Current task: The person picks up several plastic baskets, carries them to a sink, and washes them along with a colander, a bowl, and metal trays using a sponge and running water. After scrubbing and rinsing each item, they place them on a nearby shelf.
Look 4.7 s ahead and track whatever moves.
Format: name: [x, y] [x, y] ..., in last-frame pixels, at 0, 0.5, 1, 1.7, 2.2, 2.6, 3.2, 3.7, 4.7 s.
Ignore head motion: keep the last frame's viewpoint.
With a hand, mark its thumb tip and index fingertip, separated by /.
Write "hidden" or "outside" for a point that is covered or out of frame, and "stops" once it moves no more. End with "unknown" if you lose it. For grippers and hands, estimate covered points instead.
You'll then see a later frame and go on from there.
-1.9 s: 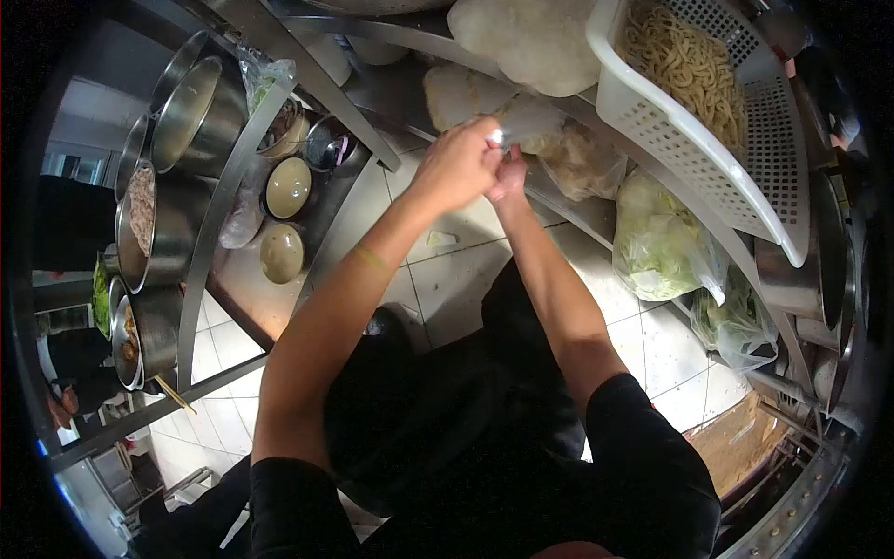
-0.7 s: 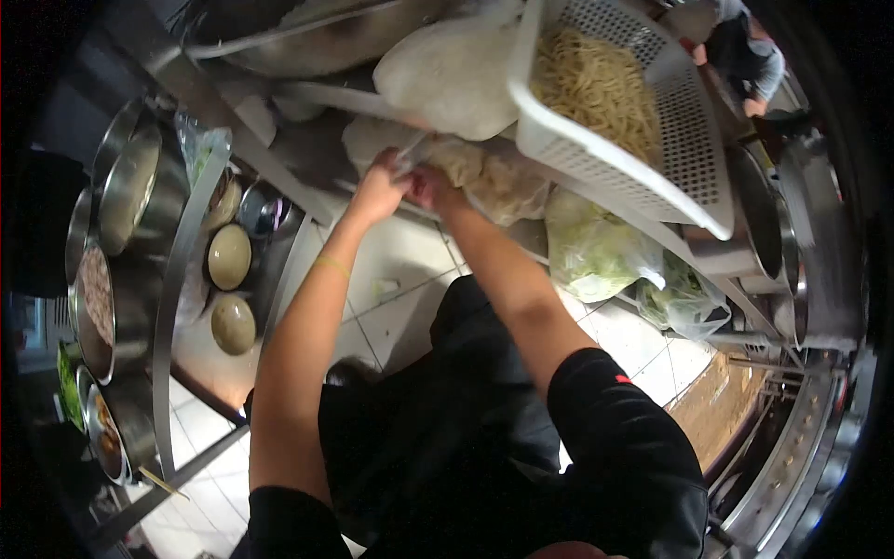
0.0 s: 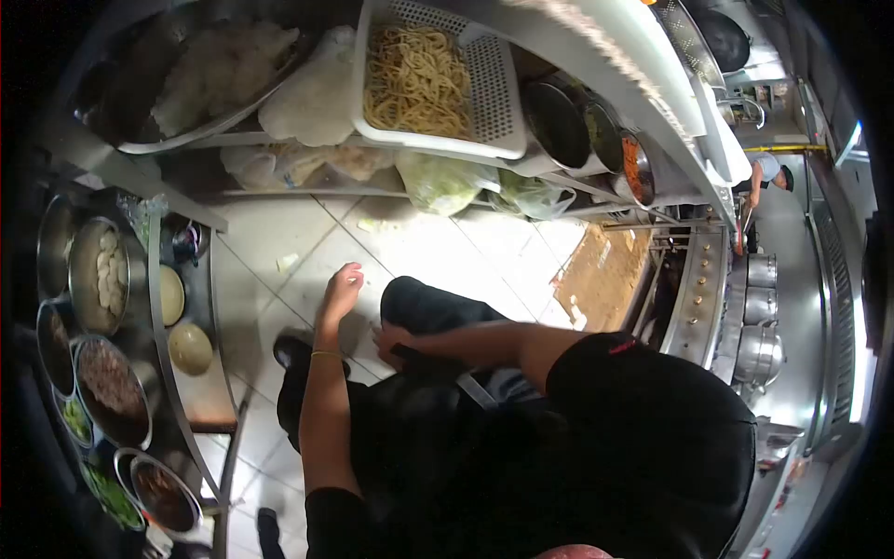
carrot sticks: hidden hidden hidden hidden hidden [671, 223] [836, 365] [830, 287] [822, 221]
left hand: [358, 278]/[357, 264] [488, 479]/[474, 465] [543, 505]/[537, 499] [656, 458]/[652, 455] [660, 456]/[653, 453] [616, 473]/[611, 468] [628, 419]/[622, 413] [711, 288]/[706, 285] [729, 266]/[725, 269]
right hand: [381, 349]/[377, 338] [525, 466]/[514, 455] [585, 425]/[575, 417] [602, 185]/[603, 185] [609, 180]/[608, 178] [675, 229]/[671, 228] [835, 357]/[835, 363] [831, 288]/[830, 288] [822, 217]/[823, 223]

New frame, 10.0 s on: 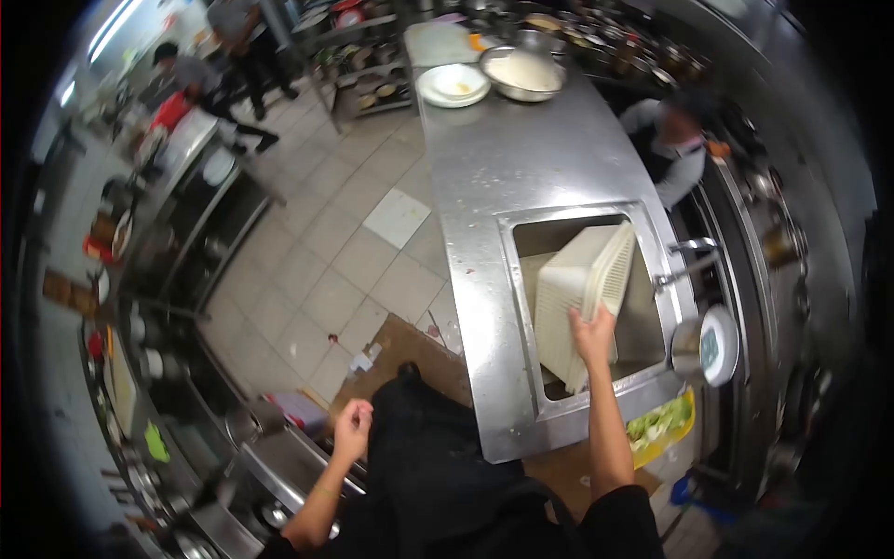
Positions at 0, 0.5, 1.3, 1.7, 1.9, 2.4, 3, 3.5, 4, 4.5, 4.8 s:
cream perforated plastic basket: [581, 296] [502, 213] [480, 150] [478, 154] [478, 154] [478, 154] [478, 154] [478, 154] [428, 111] [266, 79] [240, 76]
cream perforated plastic basket: [599, 293] [491, 190] [456, 129] [474, 58] [533, 72] [620, 333] [282, 273] [263, 221] [293, 156] [269, 90] [241, 80]
left hand: [369, 404]/[370, 407] [333, 321]/[333, 317] [308, 265]/[310, 261] [347, 199]/[352, 185] [365, 229]/[371, 217] [423, 258]/[432, 243] [223, 274]/[258, 279] [231, 262]/[240, 254] [256, 176]/[261, 176] [245, 103]/[251, 105] [221, 94]/[224, 97]
right hand: [571, 308]/[580, 296] [453, 209]/[463, 185] [392, 135]/[400, 134] [478, 22]/[487, 22] outside/[583, 4] [725, 433]/[725, 420] [251, 394]/[238, 364] [460, 221]/[474, 233] [416, 160]/[446, 161] [291, 55]/[294, 53] [267, 56]/[268, 50]

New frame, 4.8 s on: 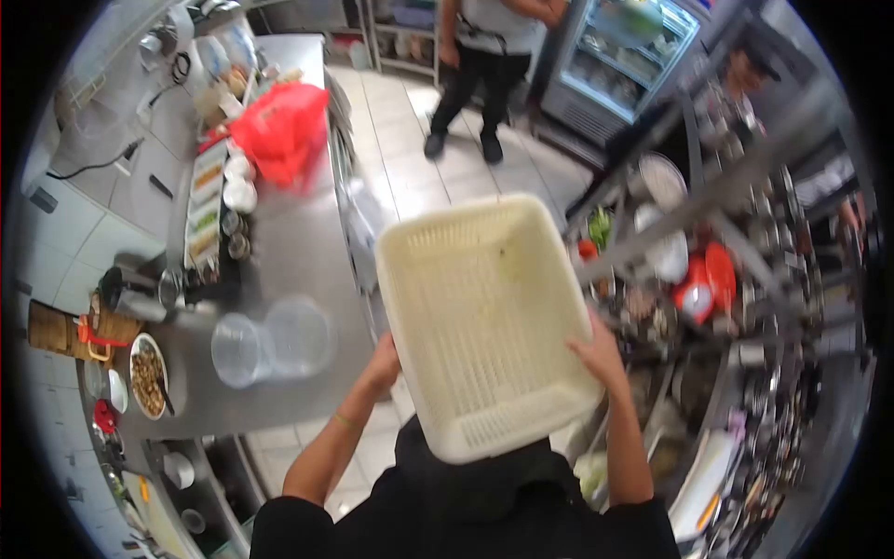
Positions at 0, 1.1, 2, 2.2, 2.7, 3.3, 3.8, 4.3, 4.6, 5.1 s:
cream perforated plastic basket: [489, 326] [369, 11] outside outside outside outside outside outside outside outside
cream perforated plastic basket: [485, 335] [373, 22] outside outside outside hidden hidden hidden hidden outside
left hand: [419, 333]/[422, 321] [341, 15]/[333, 21] outside outside outside outside outside outside outside outside
right hand: [574, 335]/[583, 304] [413, 17]/[413, 16] outside outside outside outside outside outside outside outside

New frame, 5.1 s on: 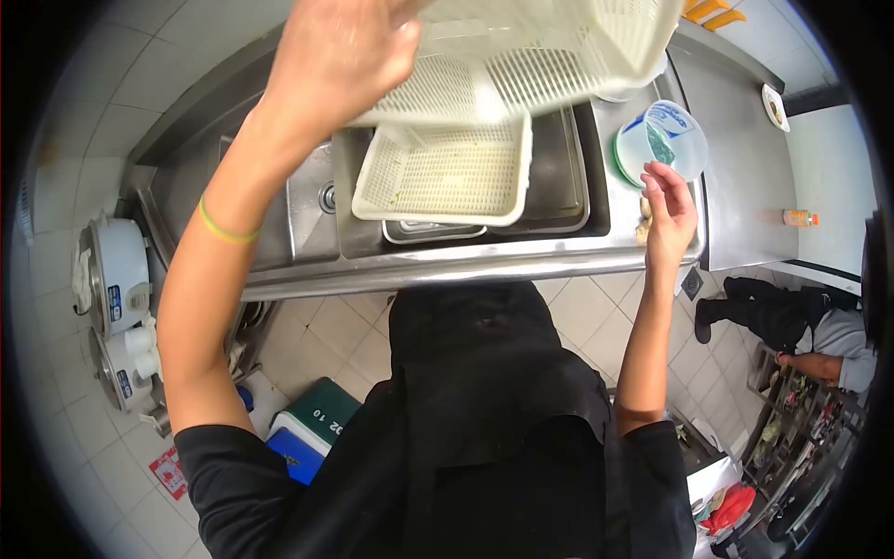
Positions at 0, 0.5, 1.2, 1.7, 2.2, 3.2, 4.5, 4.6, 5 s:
cream perforated plastic basket: [510, 53] [437, 111] [331, 172] [257, 209] [287, 190] [508, 84] [376, 119] [361, 95] [369, 83]
cream perforated plastic basket: [444, 170] [444, 170] [444, 170] [444, 168] [540, 114] [502, 117] stops
blue and green sponge: [659, 141] [659, 141] [659, 141] [659, 141] [659, 141] [659, 141] [388, 155] [367, 142] [388, 145]
left hand: [406, 11]/outside [379, 153]/[380, 162] [286, 181]/[289, 155] [223, 245]/[218, 214] [270, 195]/[267, 175] [626, 99]/[650, 102] [368, 159]/[384, 130] [356, 144]/[369, 112] [400, 144]/[370, 127]
right hand: [651, 177]/[653, 164] [658, 263]/[661, 251] [454, 187]/[461, 155] [488, 153]/[494, 131] [607, 170]/[606, 106] [715, 173]/[724, 163] [397, 97]/[392, 91] [393, 93]/[390, 86] [453, 46]/[458, 46]

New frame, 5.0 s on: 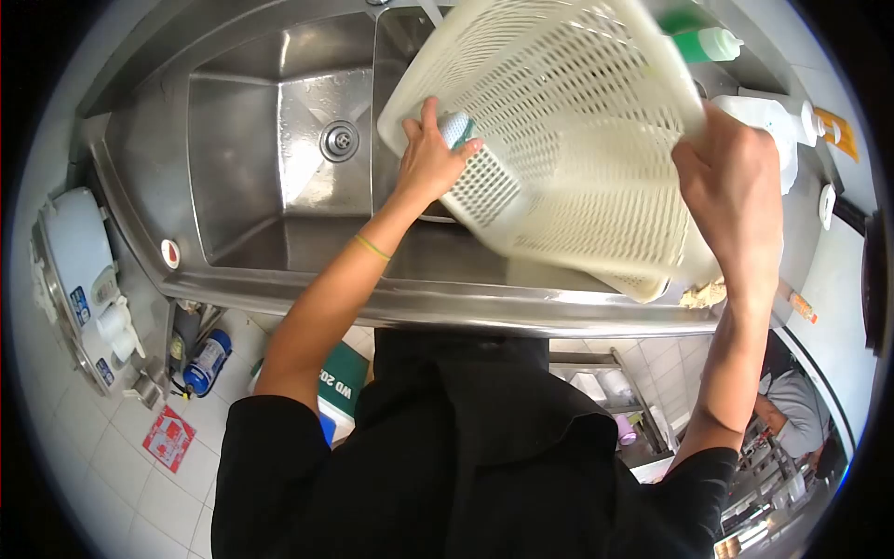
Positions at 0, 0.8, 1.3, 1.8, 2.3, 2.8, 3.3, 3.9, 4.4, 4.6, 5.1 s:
cream perforated plastic basket: [552, 137] [517, 140] [514, 129] [513, 126] [491, 139] [507, 118] [493, 101] [546, 91] [517, 163] [531, 134] [571, 218]
blue and green sponge: [455, 130] [600, 157] [474, 156] [562, 98] [507, 55] [483, 112] [477, 94] [459, 37] [462, 135] [465, 126] [548, 72]
left hand: [480, 143]/[432, 97] [601, 175]/[614, 158] [480, 164]/[475, 142] [563, 116]/[573, 96] [532, 64]/[506, 37] [477, 121]/[492, 98] [600, 155]/[594, 130] [464, 30]/outside [474, 134]/[470, 127] [486, 113]/[477, 114] [531, 87]/[570, 66]
right hand: [693, 137]/[697, 137] [609, 184]/[629, 156] [586, 164]/[603, 128] [596, 153]/[608, 121] [563, 169]/[579, 126] [581, 156]/[577, 128] [571, 128]/[569, 110] [548, 127]/[548, 119] [518, 217]/[519, 212] [553, 182]/[561, 172] [531, 251]/[541, 247]

